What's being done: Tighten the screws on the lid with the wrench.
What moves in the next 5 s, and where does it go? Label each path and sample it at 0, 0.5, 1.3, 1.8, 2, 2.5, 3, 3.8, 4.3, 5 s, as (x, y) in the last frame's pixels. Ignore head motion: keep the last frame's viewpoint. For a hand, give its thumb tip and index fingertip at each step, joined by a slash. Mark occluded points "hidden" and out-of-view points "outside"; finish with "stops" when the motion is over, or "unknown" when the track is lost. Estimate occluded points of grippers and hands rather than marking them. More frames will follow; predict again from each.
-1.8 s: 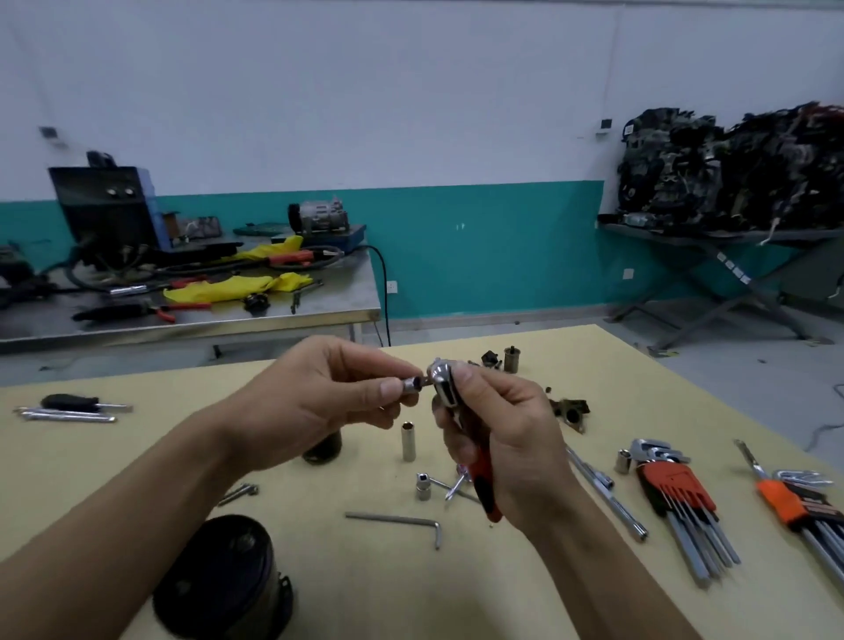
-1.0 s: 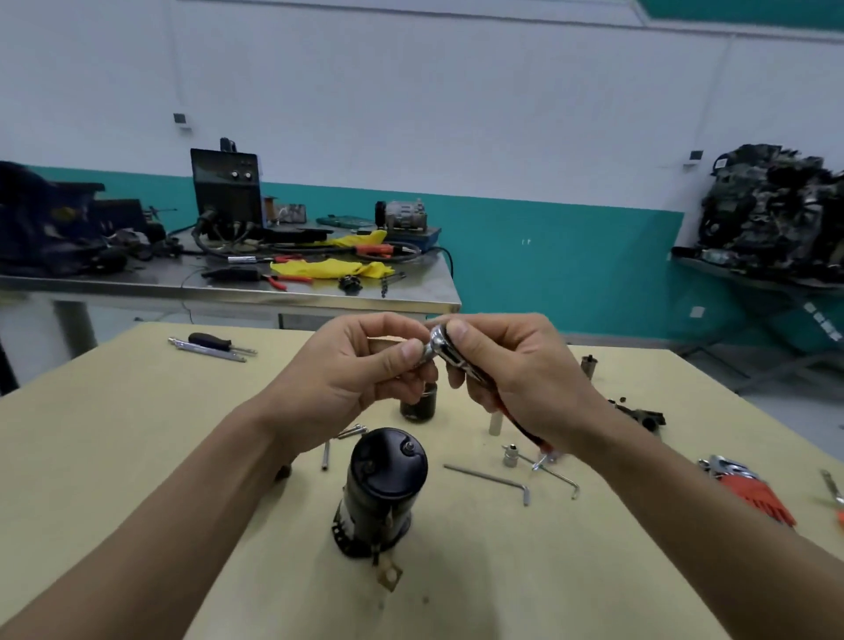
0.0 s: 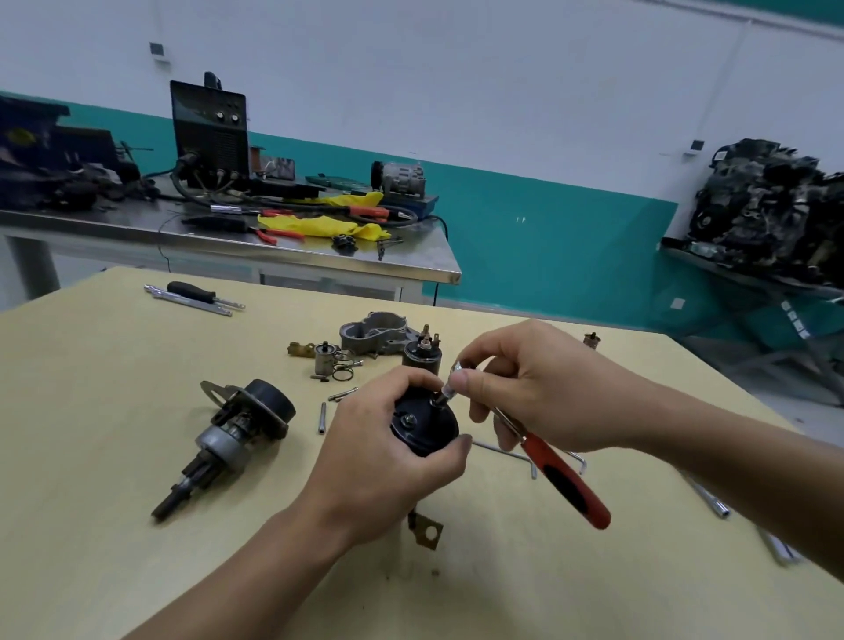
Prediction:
ratchet wrench with red and black handle: (530, 445) (464, 371) (520, 417) (524, 430) (513, 445) (518, 415) (467, 446) (396, 322) (403, 321) (392, 326)
left hand: (474, 443)/(455, 388) (470, 425)/(454, 401) (470, 427)/(462, 402) (470, 434)/(464, 397) (466, 433)/(463, 398) (469, 427)/(464, 392) (473, 436)/(469, 397) (467, 433)/(460, 401) (467, 433)/(462, 398) (467, 429)/(457, 406)
right hand: (443, 370)/(442, 383) (444, 388)/(450, 388) (436, 379)/(449, 384) (433, 382)/(443, 384) (427, 381)/(445, 389) (435, 377)/(444, 380) (422, 358)/(451, 394) (409, 358)/(469, 385) (411, 362)/(472, 382) (419, 380)/(470, 389)

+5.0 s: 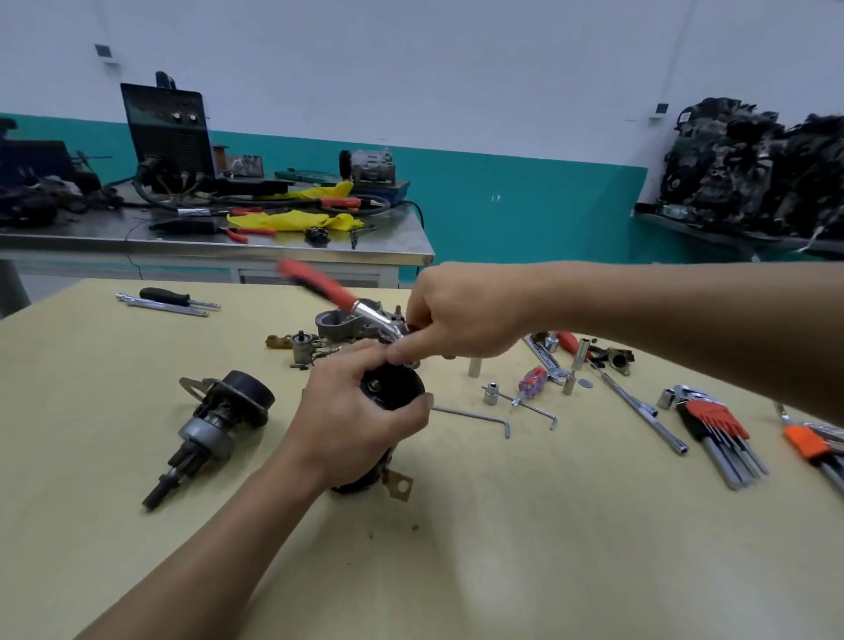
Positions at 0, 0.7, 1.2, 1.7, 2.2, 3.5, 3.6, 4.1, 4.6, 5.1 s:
ratchet wrench with red and black handle: (353, 305) (336, 333) (348, 307) (398, 306) (381, 298) (367, 308) (400, 365) (365, 295) (366, 292) (327, 336)
large black cylindrical motor housing with lid: (388, 399) (386, 400) (387, 401) (387, 400) (387, 398) (399, 391) (412, 395) (393, 383) (382, 375) (374, 396)
left hand: (430, 394)/(421, 374) (430, 398)/(422, 380) (429, 398)/(425, 372) (433, 398)/(426, 366) (431, 398)/(423, 369) (439, 391)/(429, 380) (443, 394)/(430, 391) (431, 383)/(417, 376) (425, 370)/(415, 365) (418, 396)/(412, 390)
right hand: (383, 353)/(433, 358) (383, 361)/(425, 362) (379, 356)/(436, 349) (375, 330)/(441, 356) (383, 347)/(442, 360) (371, 333)/(423, 354) (383, 358)/(422, 361) (360, 310)/(407, 346) (359, 289)/(393, 339) (330, 342)/(399, 355)

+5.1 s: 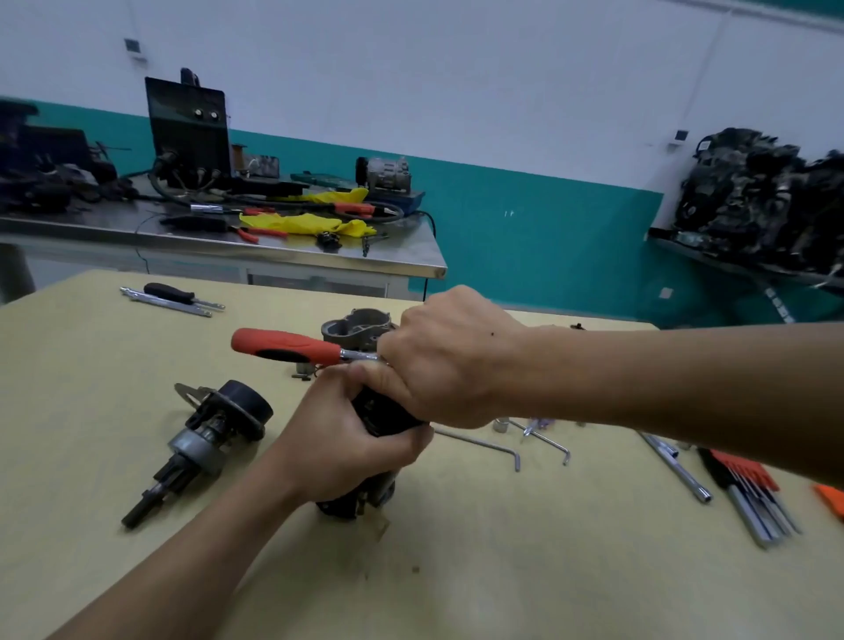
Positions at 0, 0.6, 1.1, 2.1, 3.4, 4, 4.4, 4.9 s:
ratchet wrench with red and black handle: (335, 354) (356, 288) (327, 322) (319, 313) (469, 407) (453, 438) (414, 355) (407, 358)
small chrome socket: hidden (399, 370) (394, 373) (384, 379) hidden hidden hidden hidden
large black cylindrical motor housing with lid: (381, 422) (384, 412) (376, 412) (376, 408) (397, 423) stops
left hand: (428, 426)/(423, 418) (455, 408)/(406, 379) (436, 395)/(416, 381) (437, 392)/(420, 378) (395, 372)/(404, 368) (395, 370)/(408, 369) (389, 371)/(411, 372) (388, 373)/(413, 368)
right hand: (338, 361)/(410, 379) (359, 296)/(418, 359) (336, 328)/(389, 360) (324, 316)/(376, 362) (377, 366)/(403, 380) (369, 379)/(420, 392) (387, 378)/(400, 366) (385, 381)/(401, 362)

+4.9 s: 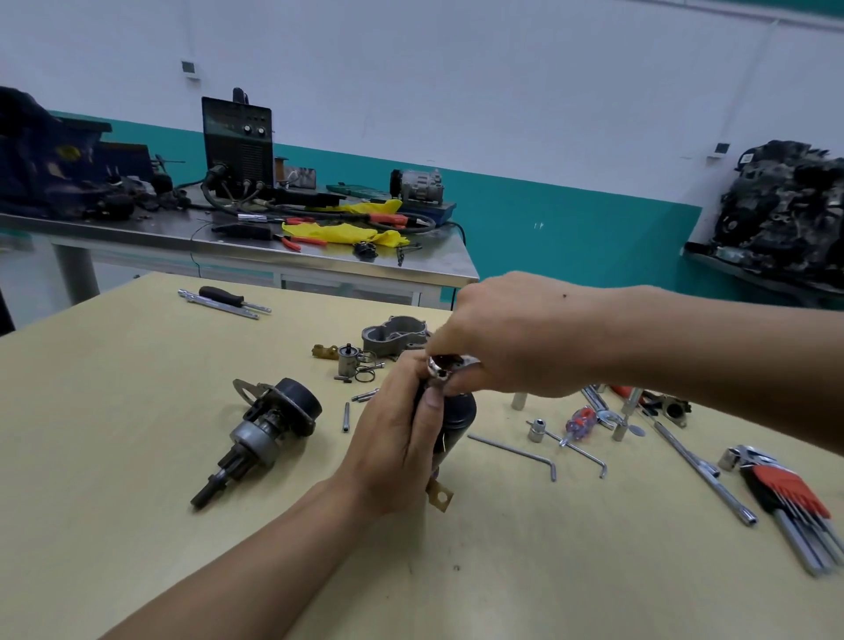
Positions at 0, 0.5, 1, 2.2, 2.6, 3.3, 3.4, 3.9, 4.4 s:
ratchet wrench with red and black handle: (455, 363) (429, 318) (457, 304) (520, 413) (520, 399) hidden hidden hidden hidden
small chrome socket: hidden (432, 385) (435, 382) (437, 381) (442, 360) hidden hidden hidden hidden
large black cylindrical motor housing with lid: (450, 425) (433, 425) (437, 416) (440, 417) (440, 420) (440, 442) (440, 442) (440, 442) (443, 431)
left hand: (437, 376)/(460, 373) (465, 416)/(447, 361) (471, 420)/(461, 371) (474, 422)/(462, 373) (486, 437)/(460, 369) (576, 500)/(596, 464) (587, 520)/(606, 478) (521, 344)/(522, 330) (472, 474)/(454, 344)
right hand: (435, 383)/(447, 367) (447, 380)/(402, 368) (447, 382)/(427, 367) (422, 383)/(454, 377) (428, 354)/(464, 361) (510, 486)/(499, 478) (506, 500)/(493, 486) (481, 487)/(487, 476) (449, 443)/(456, 432)

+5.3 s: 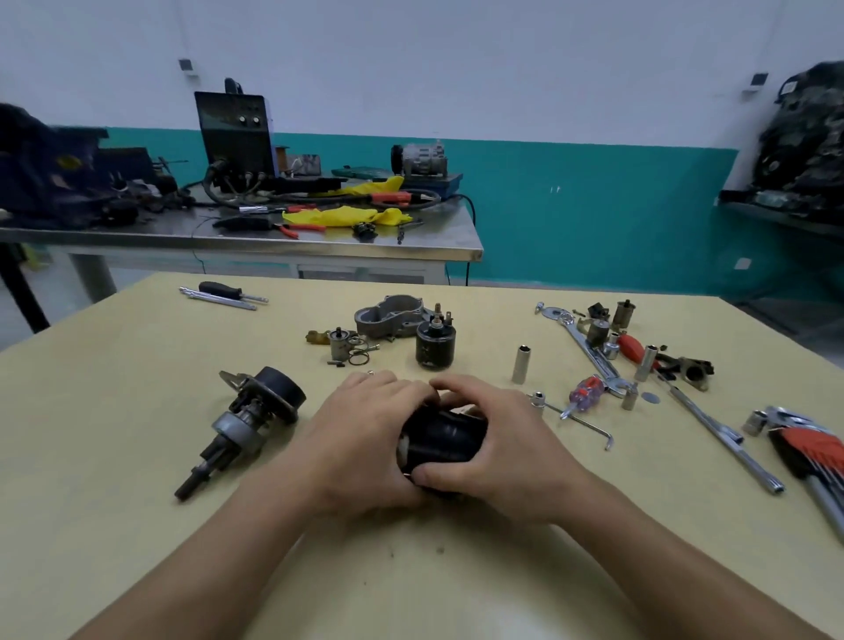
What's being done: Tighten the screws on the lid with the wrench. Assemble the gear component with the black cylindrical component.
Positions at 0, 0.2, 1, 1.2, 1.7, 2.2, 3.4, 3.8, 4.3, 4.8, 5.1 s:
large black cylindrical motor housing with lid: (435, 446) (425, 445) (463, 430) (463, 429) (466, 410) (481, 407) stops
gear and shaft assembly with mounting plate: (241, 429) (241, 429) (258, 402) (263, 401) (269, 399) (268, 396) (329, 359) (351, 377) (313, 438) (307, 448) (297, 457)
small black cylindrical solenoid: (435, 343) (435, 343) (435, 343) (435, 343) (435, 343) (431, 344) (424, 366) (438, 400) (412, 444) (409, 452) (406, 451)
left hand: (446, 488)/(444, 403) (429, 493)/(436, 406) (315, 420)/(240, 359) (314, 415)/(247, 354) (288, 440)/(276, 342) (270, 436)/(280, 364) (361, 403)/(325, 374) (382, 401)/(356, 393) (184, 352)/(173, 329) (337, 364)/(345, 358) (342, 358)/(346, 355)
right hand: (416, 474)/(421, 380) (405, 475)/(406, 386) (454, 479)/(451, 393) (452, 474)/(452, 396) (446, 432)/(478, 403) (406, 319)/(446, 276) (426, 346)/(403, 349) (410, 360)/(412, 342) (366, 436)/(376, 418) (368, 444)/(371, 422) (368, 448)/(365, 423)

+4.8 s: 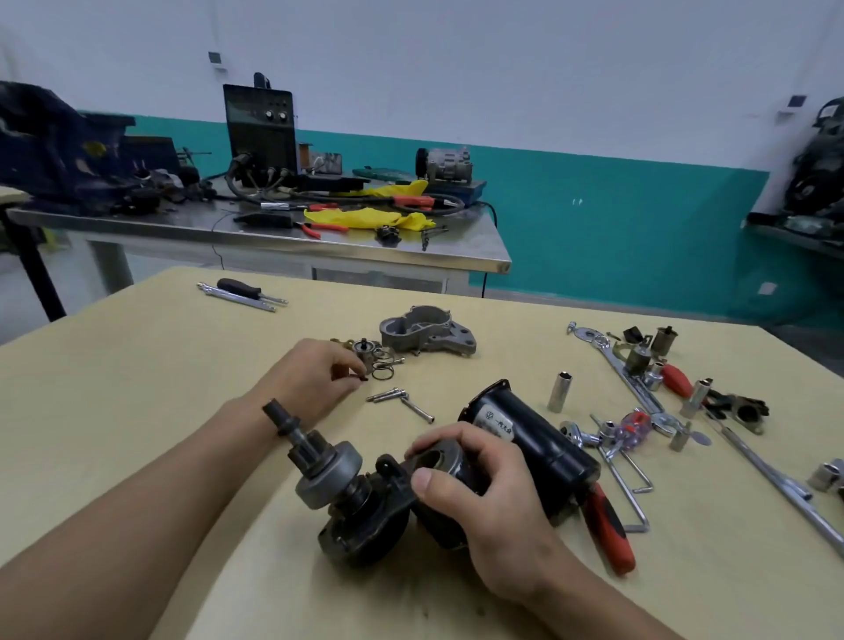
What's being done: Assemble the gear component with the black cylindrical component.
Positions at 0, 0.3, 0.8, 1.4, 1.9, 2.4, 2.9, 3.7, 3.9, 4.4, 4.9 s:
gear and shaft assembly with mounting plate: (340, 488) (329, 498) (329, 500) (322, 531) (329, 509) (330, 517) (335, 532) (342, 548) (344, 543) (350, 548) (350, 554)
small black cylindrical solenoid: (446, 491) (440, 491) (438, 493) (438, 500) (442, 489) (445, 488) (444, 509) (464, 525) (466, 523) (473, 521) (476, 522)
small dark screw: (363, 377) (367, 377) (371, 382) (387, 448) (393, 430) (396, 458) hidden hidden hidden hidden hidden
left hand: (360, 378)/(368, 371) (365, 372)/(370, 368) (375, 377)/(376, 377) (390, 438)/(392, 450) (396, 421)/(398, 434) (395, 453)/(400, 461) (404, 465)/(407, 471) (408, 480)/(410, 484) (405, 477)/(412, 479) (408, 482)/(415, 482) (412, 489)/(419, 490)
right hand: (407, 486)/(406, 456) (407, 491)/(399, 455) (414, 490)/(411, 404) (410, 497)/(409, 391) (416, 491)/(400, 450) (418, 492)/(408, 447) (422, 495)/(404, 456) (426, 491)/(408, 477) (431, 489)/(409, 476) (438, 486)/(415, 479) (440, 486)/(410, 483)

